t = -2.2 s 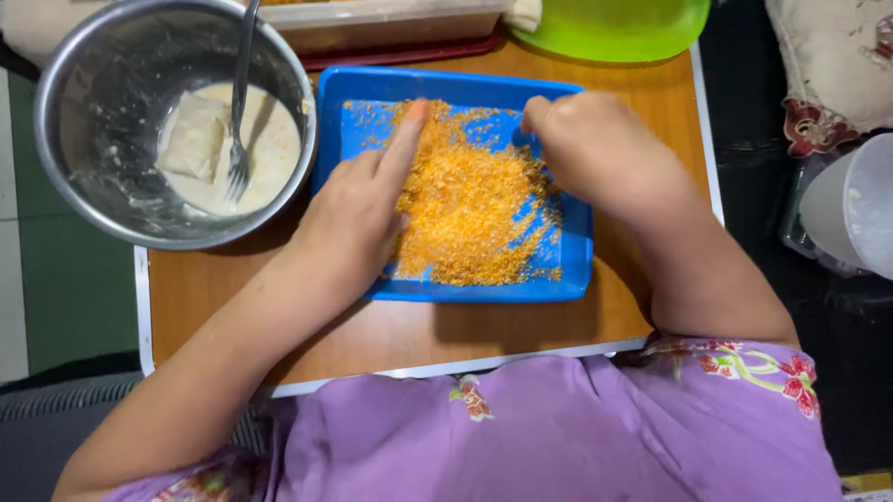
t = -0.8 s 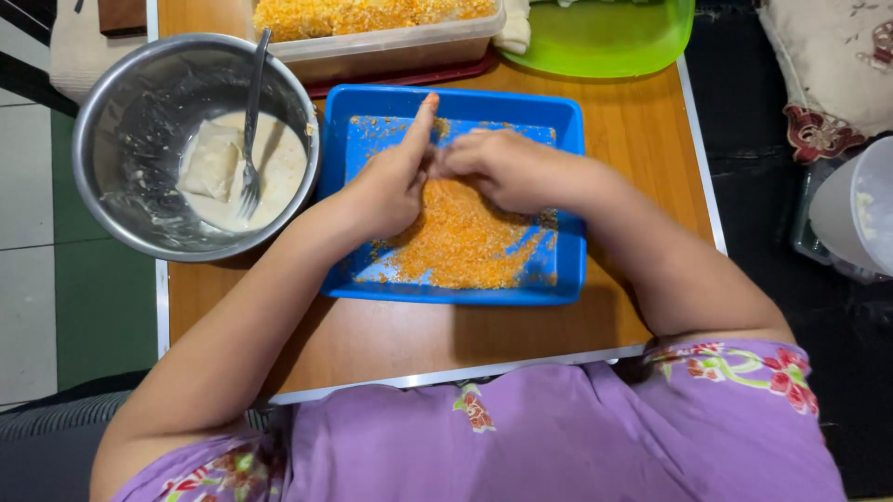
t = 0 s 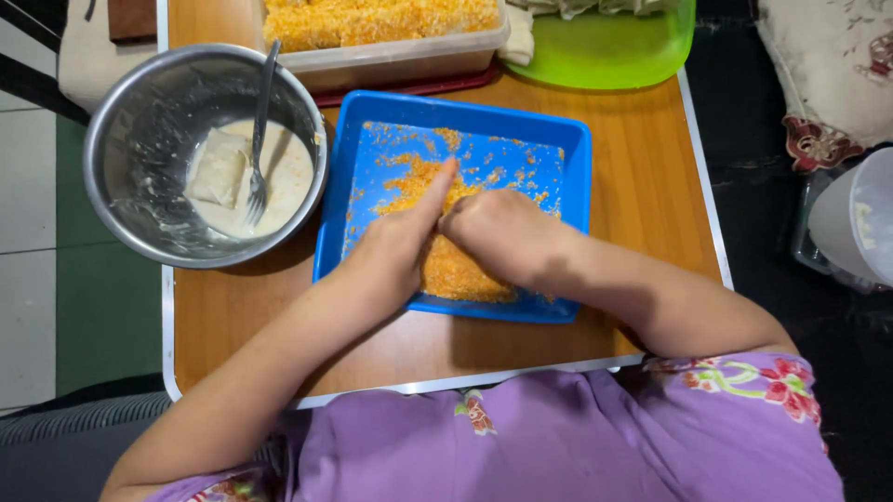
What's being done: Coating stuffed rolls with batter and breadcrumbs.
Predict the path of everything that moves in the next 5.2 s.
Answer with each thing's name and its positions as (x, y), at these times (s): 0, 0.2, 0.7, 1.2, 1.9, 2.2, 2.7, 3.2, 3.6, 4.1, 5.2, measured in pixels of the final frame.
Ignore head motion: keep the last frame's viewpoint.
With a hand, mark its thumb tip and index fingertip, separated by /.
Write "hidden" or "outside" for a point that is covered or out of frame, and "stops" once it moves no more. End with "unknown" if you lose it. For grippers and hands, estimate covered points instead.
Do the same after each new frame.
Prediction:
pile of orange breadcrumbs: (453, 237) (452, 240) (442, 238) (434, 229) (448, 235) (437, 236) (438, 243) (438, 245) (441, 232) (448, 239) (455, 245)
left hand: (419, 240)/(446, 160) (429, 243)/(443, 160) (427, 247)/(432, 166) (428, 243)/(430, 170) (366, 279)/(407, 196) (417, 271)/(433, 184) (432, 297)/(442, 213) (438, 311)/(442, 217) (396, 290)/(386, 173) (429, 233)/(430, 115) (437, 247)/(428, 123)
right hand: (469, 238)/(461, 236) (470, 238)/(466, 232) (463, 261)/(461, 256) (460, 265)/(466, 265) (534, 261)/(529, 261) (488, 267)/(492, 263) (476, 299)/(472, 302) (463, 303)/(450, 304) (524, 264)/(502, 213) (470, 208)/(460, 194) (470, 223)/(453, 199)

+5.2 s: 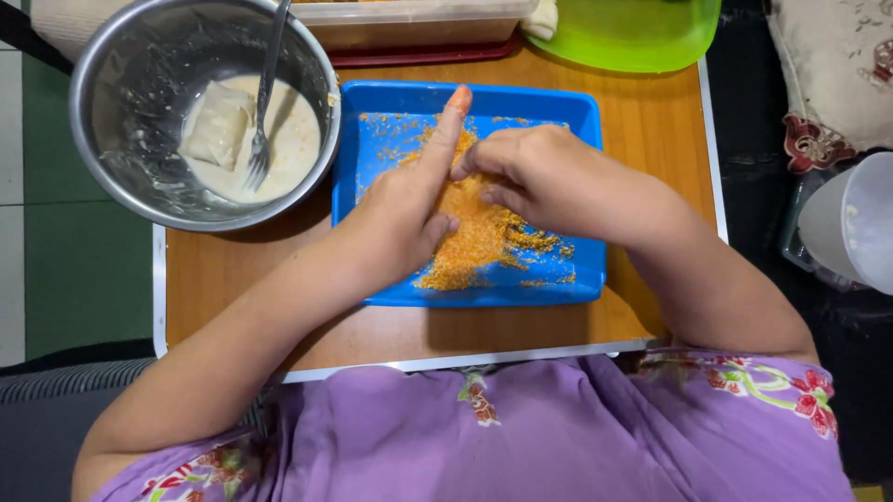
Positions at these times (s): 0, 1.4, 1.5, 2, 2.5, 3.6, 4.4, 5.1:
left hand: (450, 221)/(452, 88) (425, 215)/(444, 142) (425, 216)/(444, 142) (419, 209)/(432, 133) (415, 205)/(419, 126) (403, 171)/(411, 105) (389, 174)/(386, 98) (373, 173)/(380, 105)
right hand: (487, 198)/(471, 172) (533, 214)/(520, 200) (535, 228)/(513, 209) (548, 253)/(539, 245) (554, 252)/(542, 244) (505, 215)/(474, 197) (410, 189)/(385, 171) (381, 221)/(375, 203)

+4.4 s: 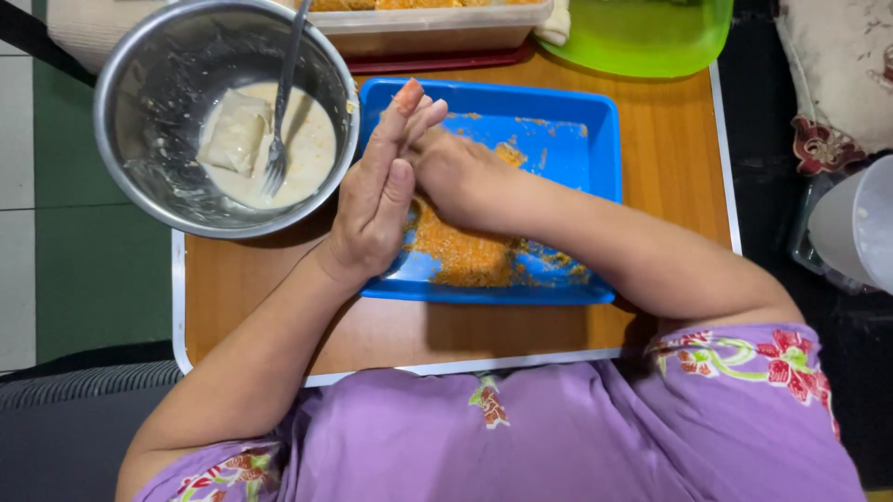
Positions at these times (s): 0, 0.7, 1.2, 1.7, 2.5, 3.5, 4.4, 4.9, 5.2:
pile of orange breadcrumbs: (470, 223) (473, 217) (473, 216) (481, 221) (479, 222) (477, 224) (475, 227) (475, 223) (489, 226)
left hand: (404, 163)/(402, 88) (389, 162)/(397, 95) (410, 175)/(421, 113) (432, 172)/(447, 117) (431, 200)/(447, 141) (436, 214)/(455, 154) (425, 204)/(446, 143) (421, 191)/(446, 140) (449, 228)/(476, 175)
right hand: (423, 182)/(398, 163) (395, 212)/(388, 195) (467, 265)/(463, 258) (484, 257)/(466, 246) (483, 237)/(481, 233) (493, 218)/(486, 215) (483, 200)/(465, 186) (484, 236)/(464, 216) (546, 183)/(536, 172)

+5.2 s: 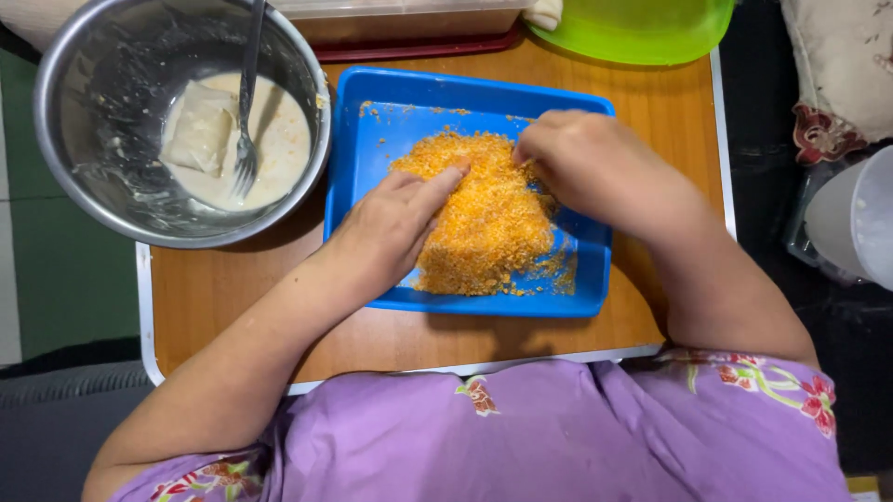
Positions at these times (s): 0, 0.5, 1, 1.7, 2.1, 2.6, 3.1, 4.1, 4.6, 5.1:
pile of orange breadcrumbs: (477, 216) (486, 227) (470, 202) (475, 201) (474, 200) (468, 200) (466, 196) (475, 208) (474, 208) (479, 215)
left hand: (436, 219)/(462, 163) (432, 186)/(492, 114) (455, 222)/(492, 134) (503, 249)/(529, 226) (535, 240)/(553, 225) (545, 247)/(559, 232) (538, 278)/(556, 271) (453, 255)/(456, 239) (426, 253)/(436, 233) (421, 203)/(437, 160)
right hand: (535, 170)/(524, 158) (500, 165)/(493, 159) (518, 202)/(515, 203) (483, 148)/(485, 139) stops

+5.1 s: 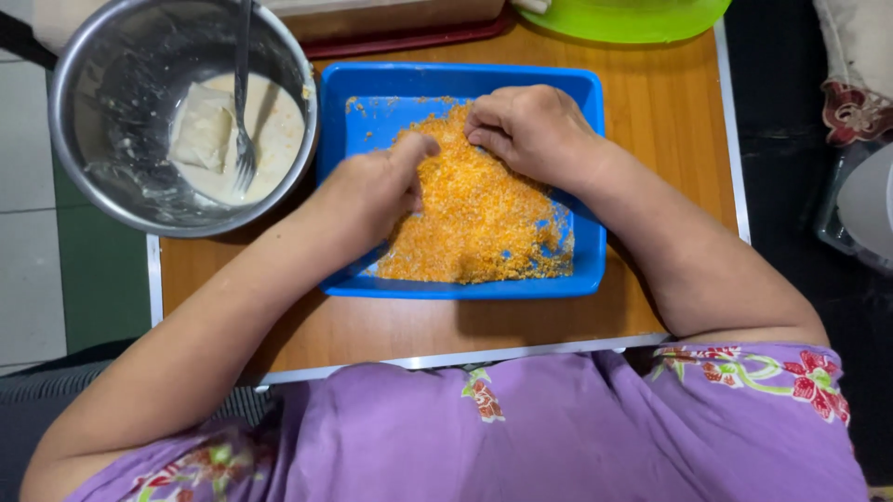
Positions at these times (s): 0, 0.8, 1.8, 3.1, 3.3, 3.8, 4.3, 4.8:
metal fork: (241, 89) (241, 89) (241, 89) (228, 84) (246, 85) (302, 72) (290, 91) (270, 92)
battered stuffed roll: (202, 128) (202, 128) (202, 128) (202, 128) (202, 128) (202, 128) (181, 117) (168, 112)
pile of orange breadcrumbs: (472, 206) (465, 206) (471, 217) (452, 210) stops
left hand: (414, 195)/(428, 152) (443, 202)/(461, 165) (436, 178)/(462, 138) (432, 197)/(430, 170) (425, 195)/(431, 172) (419, 193)/(443, 161) (413, 193)/(436, 163) (412, 195)/(430, 172)
right hand: (470, 140)/(477, 129) (479, 198)/(480, 198) (503, 158)/(503, 153) (241, 111)/(210, 79) (251, 108)/(228, 110) (283, 81)/(284, 79) (260, 105)/(229, 89) (255, 101)/(176, 100)

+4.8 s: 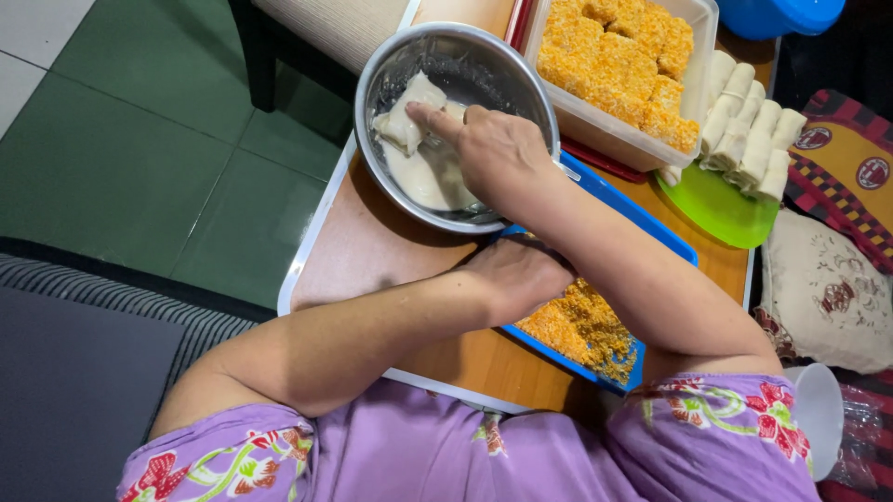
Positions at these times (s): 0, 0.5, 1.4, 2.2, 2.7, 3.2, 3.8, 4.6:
metal fork: (486, 145) (547, 139) (700, 329) (495, 157) (510, 165) stops
battered stuffed roll: (410, 114) (473, 88) (603, 296) (605, 287) stops
pile of orange breadcrumbs: (576, 314) (576, 314) (576, 314) (576, 314) (576, 314) (580, 302) (605, 303) (624, 317)
left hand: (550, 279)/(568, 268) (547, 268)/(586, 243) (547, 250)/(576, 233) (536, 254)/(555, 236) (523, 244)/(563, 224) (523, 295)/(556, 233) (578, 261)/(603, 239) (606, 262)/(638, 235)
right hand: (469, 144)/(410, 106) (526, 135)/(485, 89) (665, 322)/(609, 279) (485, 161)/(461, 152) (652, 232)/(647, 217) (592, 333)/(622, 285) (617, 284)/(618, 275) (623, 273)/(624, 256)

